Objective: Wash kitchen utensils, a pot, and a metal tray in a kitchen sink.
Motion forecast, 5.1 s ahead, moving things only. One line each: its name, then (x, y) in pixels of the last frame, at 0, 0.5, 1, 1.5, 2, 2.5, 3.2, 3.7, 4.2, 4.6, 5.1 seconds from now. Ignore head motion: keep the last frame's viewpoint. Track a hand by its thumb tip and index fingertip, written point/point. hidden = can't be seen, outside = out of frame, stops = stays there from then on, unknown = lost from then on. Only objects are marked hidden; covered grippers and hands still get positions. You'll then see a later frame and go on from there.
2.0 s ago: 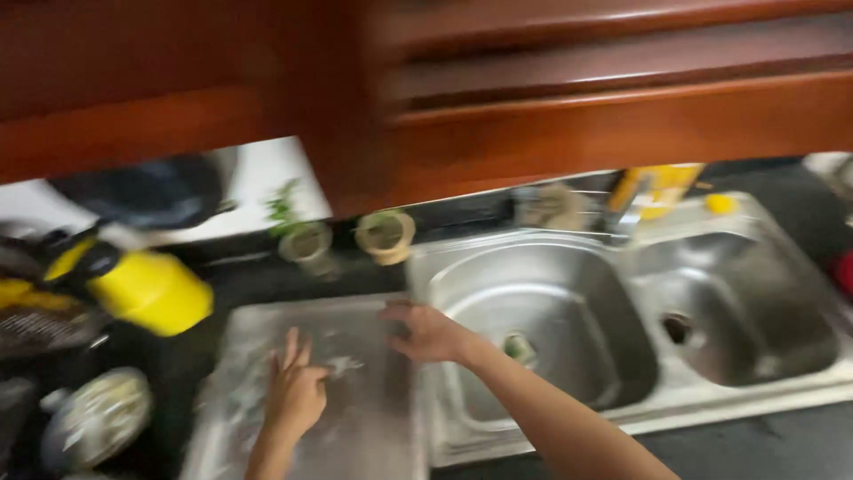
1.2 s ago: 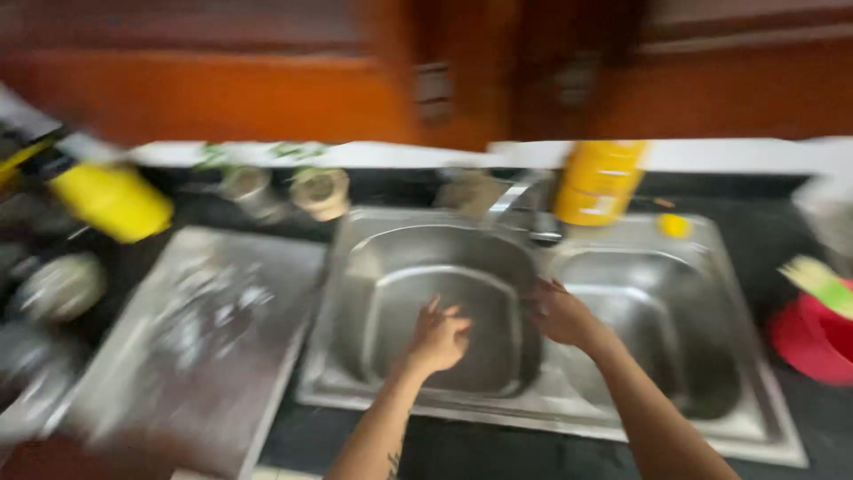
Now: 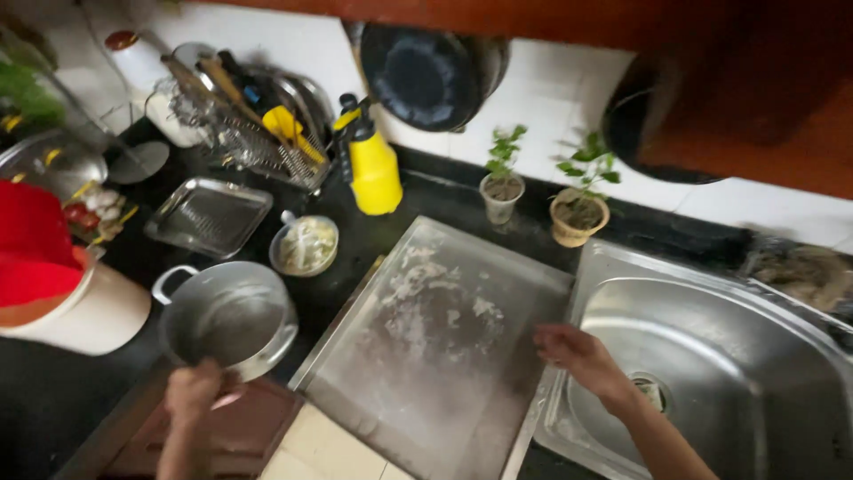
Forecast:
aluminium pot with two handles: (229, 320) (481, 300) (681, 372) (699, 371) (696, 362) (725, 377) (735, 381) (701, 391) (694, 388) (706, 377) (678, 383)
left hand: (212, 365)/(226, 380) (461, 340)/(457, 337) (689, 394)/(663, 394) (723, 382)/(681, 377) (720, 357)/(689, 337) (761, 431)/(747, 421) (731, 418)/(732, 398) (750, 378)/(735, 379) (666, 417)/(722, 376) (730, 428)/(720, 393) (748, 347)/(704, 369)
right hand: (553, 343)/(541, 331) (754, 368)/(735, 366) outside/(849, 346) outside (775, 435)/(753, 412) (777, 381)/(751, 379) (822, 379)/(768, 368) (725, 415)/(709, 397) (779, 398)/(772, 389) (729, 370)/(706, 381) (743, 412)/(747, 400)

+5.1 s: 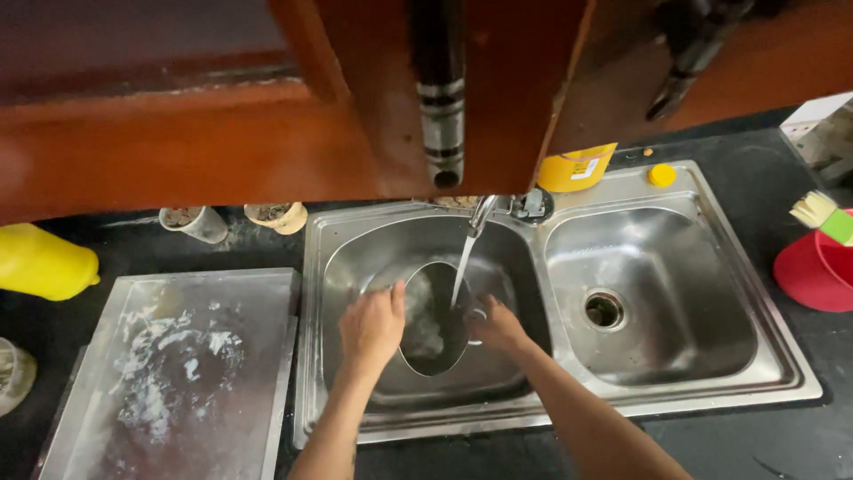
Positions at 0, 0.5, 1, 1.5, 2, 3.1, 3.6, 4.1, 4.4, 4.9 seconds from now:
aluminium pot with two handles: (424, 317) (425, 342) (436, 318) (461, 315) (453, 302) (432, 330) (401, 322) (463, 327) (437, 332) (448, 299)
left hand: (403, 285)/(392, 316) (373, 318)/(352, 304) (386, 327)/(384, 333) (413, 320)/(406, 327) (411, 317)/(398, 314) (436, 275)/(435, 277) (412, 279)/(429, 264) (483, 255)/(483, 276) (485, 251)/(479, 265) (454, 326)/(440, 309)
right hand: (466, 320)/(477, 303) (476, 329)/(483, 337) (477, 333)/(484, 339) (508, 328)/(512, 338) (494, 323)/(501, 321) (474, 373)/(473, 376) (430, 367)/(393, 383) (495, 341)/(508, 313) (474, 302)/(473, 300) (480, 269)/(475, 269)

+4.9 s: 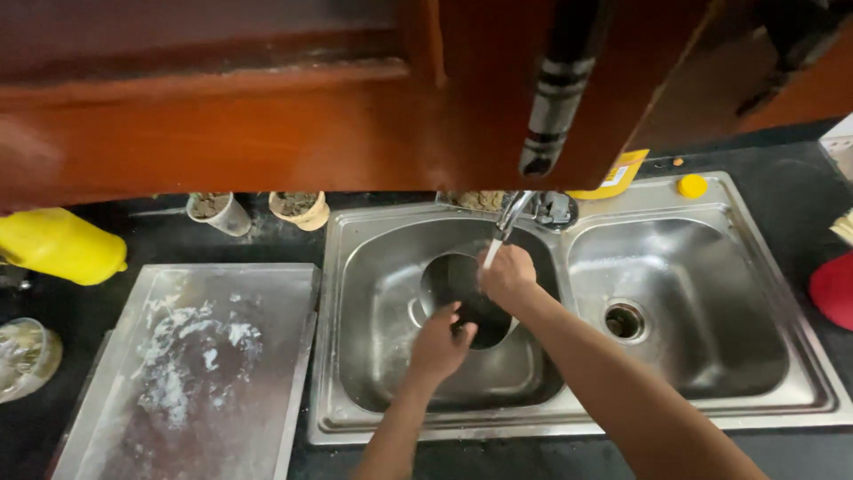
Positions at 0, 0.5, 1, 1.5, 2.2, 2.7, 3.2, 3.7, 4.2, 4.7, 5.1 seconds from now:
aluminium pot with two handles: (467, 300) (498, 302) (488, 306) (467, 305) (467, 308) (439, 306) (404, 275) (369, 275) (350, 320) (319, 341) (105, 301)
left hand: (473, 327)/(458, 310) (492, 274)/(485, 278) (486, 322)/(474, 311) (498, 365)/(478, 327) (417, 328)/(421, 333) (402, 322)/(379, 287) (382, 295)/(411, 254) (334, 329)/(379, 295) (293, 391)/(287, 374) (248, 405)/(278, 381) (77, 353)/(34, 316)
right hand: (500, 272)/(495, 271) (519, 258)/(518, 260) (526, 271)/(527, 279) (517, 323)/(512, 294) (537, 271)/(544, 286) (556, 212)/(555, 222) (482, 263)/(465, 287) (440, 275)/(428, 284) (438, 299)/(431, 310) (415, 304)/(389, 312) (186, 279)/(163, 289)

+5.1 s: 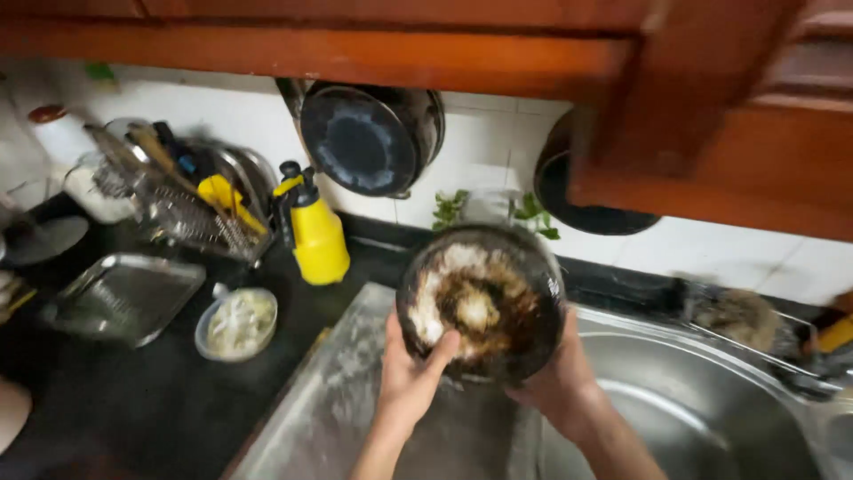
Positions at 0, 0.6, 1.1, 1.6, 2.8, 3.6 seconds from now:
aluminium pot with two handles: (480, 304) (456, 135) (471, 138) (477, 152) stops
large square metal tray: (373, 413) (373, 413) (373, 413) (373, 413) (413, 447) (485, 418)
left hand: (452, 340)/(412, 295) (452, 149)/(405, 114) (456, 155)/(415, 130) (462, 251)/(462, 235) outside/(254, 454) (603, 421)/(591, 384)
right hand: (570, 310)/(509, 312) (541, 149)/(498, 152) (547, 165)/(511, 174) (512, 233)/(498, 243) outside (752, 361)/(783, 348)

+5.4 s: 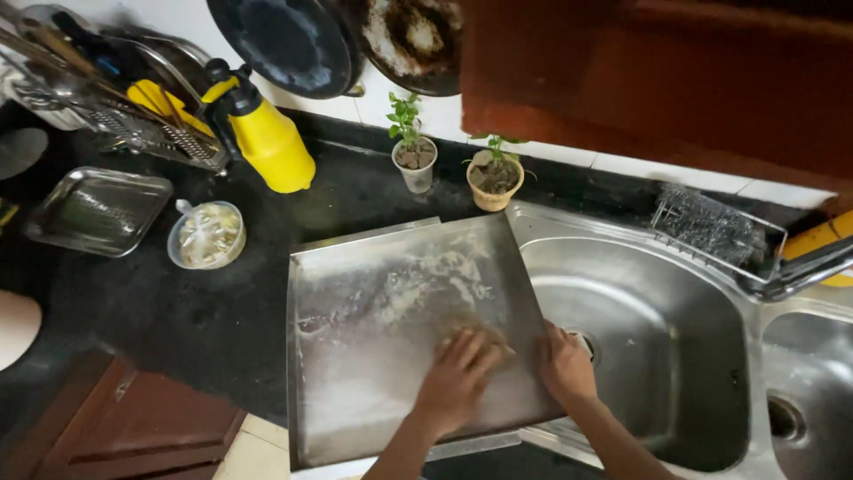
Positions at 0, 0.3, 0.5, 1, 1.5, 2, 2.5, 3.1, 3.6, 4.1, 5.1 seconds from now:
large square metal tray: (416, 340) (407, 334) (404, 333) (407, 327) (409, 323) (407, 318) (403, 322) (397, 328) (399, 339) (404, 341) (396, 334)
brown fibrous scrubber: (477, 340) (362, 283) (479, 300) (428, 254) (372, 269) (441, 243) (435, 238) (375, 249) (484, 247) (443, 249) (477, 238)
left hand: (478, 376)/(490, 344) (383, 311)/(372, 282) (478, 327)/(487, 296) (440, 270)/(448, 243) (366, 269)/(357, 255) (431, 264)/(432, 236) (429, 241)/(428, 228) (402, 243)/(388, 236) (481, 248)/(471, 242) (457, 244)/(437, 241) (486, 246)/(488, 244)
right hand: (545, 342)/(544, 320) (540, 349)/(540, 328) (536, 347)/(537, 328) (537, 346)/(540, 329) (536, 344)/(538, 326) (536, 343)/(538, 326) (538, 346)/(539, 325) (536, 349)/(537, 329) (542, 375)/(543, 351) stops

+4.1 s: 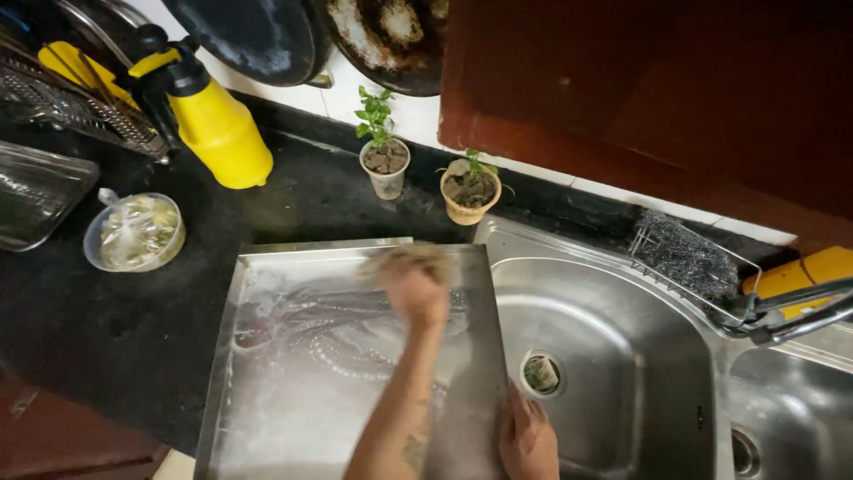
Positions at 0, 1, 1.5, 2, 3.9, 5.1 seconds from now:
brown fibrous scrubber: (411, 264) (447, 255) (444, 259) (477, 327) (437, 318) (276, 330)
left hand: (426, 260)/(404, 255) (457, 265)/(459, 263) (449, 267)/(444, 243) (476, 345)/(484, 323) (467, 349)/(466, 333) (319, 365)/(303, 327)

